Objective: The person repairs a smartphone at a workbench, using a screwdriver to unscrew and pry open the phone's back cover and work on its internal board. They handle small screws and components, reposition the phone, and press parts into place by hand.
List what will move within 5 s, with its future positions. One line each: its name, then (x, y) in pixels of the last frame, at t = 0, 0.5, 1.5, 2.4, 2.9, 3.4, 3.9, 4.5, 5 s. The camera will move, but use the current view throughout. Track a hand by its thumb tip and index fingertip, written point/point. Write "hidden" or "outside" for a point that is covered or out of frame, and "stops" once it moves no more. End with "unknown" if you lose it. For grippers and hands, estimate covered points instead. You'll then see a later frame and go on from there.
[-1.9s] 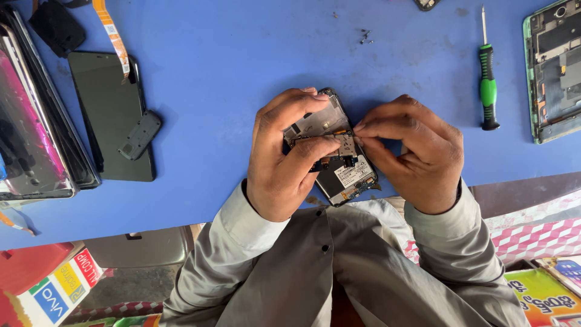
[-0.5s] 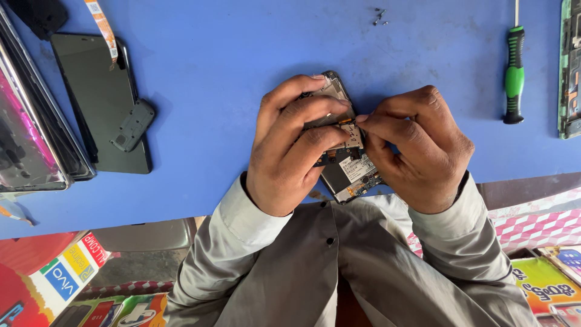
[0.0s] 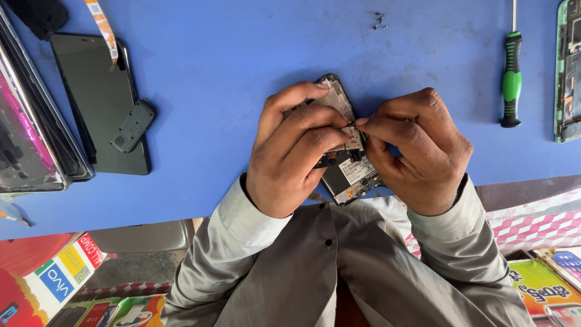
opened black smartphone chassis with white label: (334, 140) (335, 140) (332, 139) (329, 139) (332, 143) (332, 153) (335, 174) (328, 182) (308, 171)
blue phone motherboard with metal shields: (333, 144) (334, 145) (330, 142) (326, 141) (329, 142) (326, 149) (317, 156) (299, 145) (283, 139)
left hand: (331, 144)/(340, 135) (335, 145)/(342, 135) (327, 140)/(338, 127) (321, 135)/(331, 127) (323, 144)/(334, 131) (333, 143)/(329, 135) (334, 151)/(322, 153) (306, 140)/(282, 147) (288, 136)/(255, 139)
right hand: (373, 121)/(367, 120) (374, 124)/(368, 120) (363, 126)/(368, 122) (352, 127)/(360, 117) (356, 129)/(368, 116) (323, 203)/(382, 143) (335, 212)/(392, 173) (332, 208)/(350, 171) (323, 183)/(325, 154)

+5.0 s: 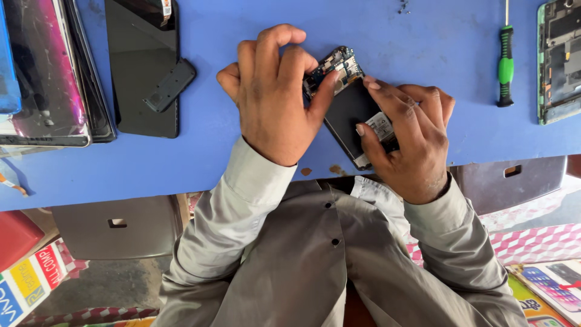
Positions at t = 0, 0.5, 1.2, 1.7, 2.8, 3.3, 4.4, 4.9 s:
blue phone motherboard with metal shields: (332, 74) (325, 69) (330, 77) (336, 75) (347, 70) (343, 70) (343, 76) (347, 75)
left hand: (333, 75)/(309, 70) (328, 76)/(310, 53) (339, 82)/(328, 63) (337, 80)/(347, 41) (350, 73)/(355, 53) (346, 73)/(347, 60) (346, 76)/(348, 53) (346, 81)/(351, 62)
right hand: (360, 126)/(373, 83) (364, 109)/(373, 81) (362, 79)/(367, 74) (377, 77)/(379, 70) (373, 81)/(382, 68) (377, 85)/(381, 75) (387, 93)/(388, 83) (385, 91)/(387, 83)

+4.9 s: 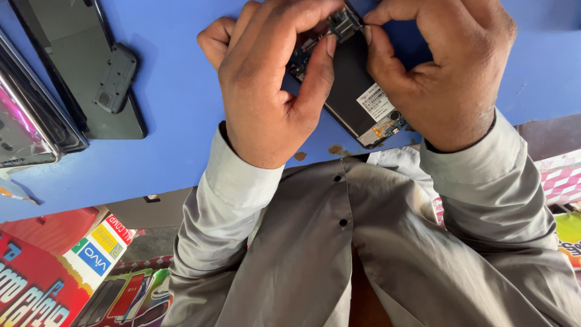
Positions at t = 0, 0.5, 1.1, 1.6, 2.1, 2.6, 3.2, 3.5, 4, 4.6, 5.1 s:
opened black smartphone chassis with white label: (349, 71) (342, 45) stops
blue phone motherboard with metal shields: (324, 38) (331, 33) outside outside outside outside outside outside outside outside outside
left hand: (327, 45)/(325, 20) (348, 35)/(338, 13) outside outside outside outside outside outside outside outside outside
right hand: (395, 44)/(393, 34) (393, 22)/(393, 5) outside outside outside outside outside outside outside outside outside

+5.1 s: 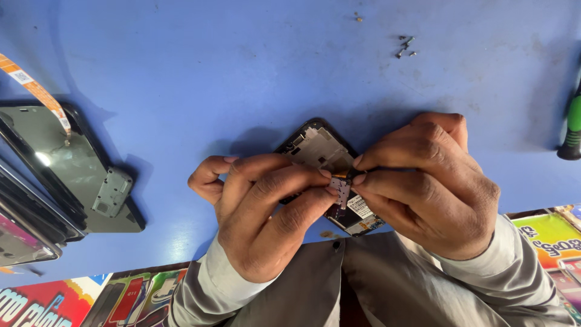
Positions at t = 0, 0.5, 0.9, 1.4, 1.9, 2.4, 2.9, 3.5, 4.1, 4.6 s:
blue phone motherboard with metal shields: (321, 193) (324, 194) (325, 194) (323, 198) (322, 197) (320, 198) (324, 194) (325, 200) (321, 203) (335, 230)
left hand: (335, 195)/(330, 188) (333, 191)/(332, 188) (332, 191)/(333, 187) (330, 193)/(329, 192) (332, 191)/(331, 189) (332, 192)/(329, 192) (333, 195)/(330, 193) (332, 198)/(331, 196) (333, 197)/(328, 193) (349, 218)/(340, 222)
right hand: (346, 181)/(367, 177) (348, 190)/(364, 181) (348, 191)/(363, 183) (346, 195)/(362, 188) (343, 199)/(361, 191) (344, 193)/(360, 185) (347, 195)/(365, 187) (346, 192)/(365, 193) (359, 189)/(382, 170) (394, 207)/(401, 210)

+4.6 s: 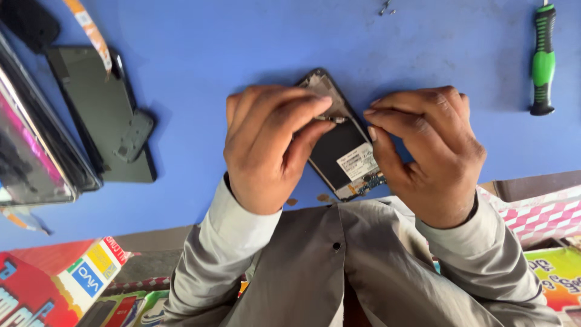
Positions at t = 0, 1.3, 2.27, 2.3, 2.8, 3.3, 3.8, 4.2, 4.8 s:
opened black smartphone chassis with white label: (336, 136) (341, 151) (340, 143) (339, 143) (339, 143) (336, 145) (339, 147) (341, 148) (350, 139)
blue phone motherboard with metal shields: (318, 123) (288, 166) (289, 156) (288, 155) (293, 152) (290, 149) (295, 153) (292, 171) (271, 181)
left hand: (331, 122)/(319, 100) (305, 164)/(284, 164) (293, 145)/(270, 146) (292, 144)/(269, 144) (289, 137)/(271, 136) (282, 142)/(274, 132) (283, 146)/(284, 137) (284, 159)/(277, 160) (270, 204)/(238, 166)
right hand: (375, 124)/(377, 111) (363, 179)/(350, 173) (356, 177)/(340, 168) (356, 176)/(339, 169) (350, 168)/(328, 162) (363, 183)/(341, 171) (359, 226)/(385, 199) (329, 227)/(377, 208) (363, 216)/(365, 175)

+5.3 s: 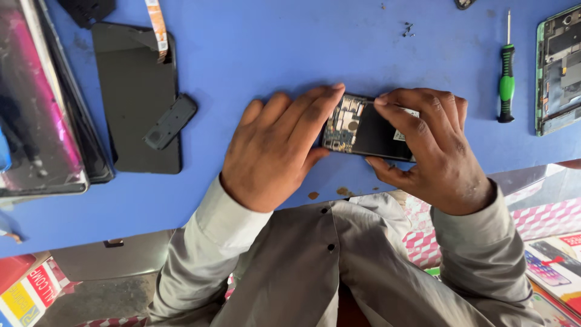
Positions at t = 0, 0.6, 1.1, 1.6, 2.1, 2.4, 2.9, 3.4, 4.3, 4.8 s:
opened black smartphone chassis with white label: (383, 129) (389, 116) (387, 114) (382, 119) (377, 126) (369, 128) (362, 131) (360, 132) (367, 132) (377, 135)
blue phone motherboard with metal shields: (345, 123) (349, 123) (349, 121) (347, 126) (342, 132) (337, 133) (331, 136) (331, 136) (336, 138) (341, 139)
left hand: (322, 155)/(338, 83) (330, 144)/(342, 110) (338, 165)/(340, 113) (339, 167)/(337, 103) (327, 161)/(329, 102) (322, 161)/(317, 113) (317, 163)/(310, 115) (316, 164)/(308, 111) (323, 171)/(319, 125) (331, 180)/(336, 126)
right hand: (368, 160)/(379, 104) (351, 160)/(359, 114) (344, 146)/(354, 107) (343, 154)/(353, 117) (344, 155)/(343, 134) (343, 156)/(337, 140) (344, 155)/(341, 138) (337, 147)/(332, 133) (371, 144)/(347, 126) (369, 166)/(343, 148)

